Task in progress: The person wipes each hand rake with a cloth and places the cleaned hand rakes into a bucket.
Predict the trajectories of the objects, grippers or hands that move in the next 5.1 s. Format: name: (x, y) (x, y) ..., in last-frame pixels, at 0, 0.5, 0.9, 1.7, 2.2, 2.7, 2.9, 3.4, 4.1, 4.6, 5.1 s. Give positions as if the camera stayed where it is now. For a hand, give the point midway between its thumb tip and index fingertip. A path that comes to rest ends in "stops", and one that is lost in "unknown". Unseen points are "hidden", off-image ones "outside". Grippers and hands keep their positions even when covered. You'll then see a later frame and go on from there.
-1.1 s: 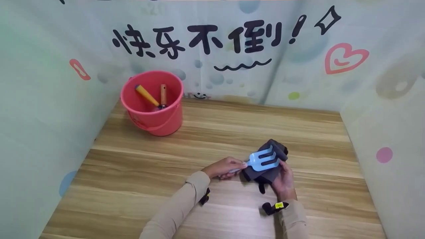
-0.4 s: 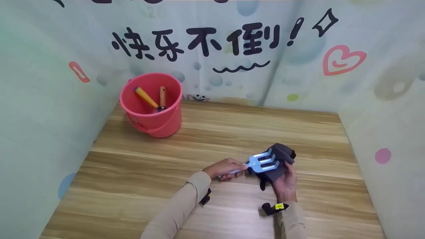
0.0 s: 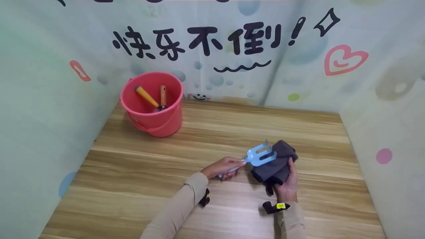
light blue hand rake: (249, 159) (251, 161) (252, 161) (252, 163) (253, 162) (248, 159) (244, 154) (213, 108) (152, 105) (152, 110) (152, 111)
dark gray cloth: (275, 165) (260, 177) (261, 175) (267, 167) (273, 165) (281, 164) (278, 162) (278, 161) (276, 161) (277, 162) hidden
left hand: (241, 163) (241, 164) (241, 165) (242, 166) (243, 166) (241, 163) (238, 159) (205, 118) (144, 101) (142, 92) unknown
right hand: (284, 151) (264, 161) (266, 160) (275, 153) (280, 152) (289, 152) (288, 150) stops

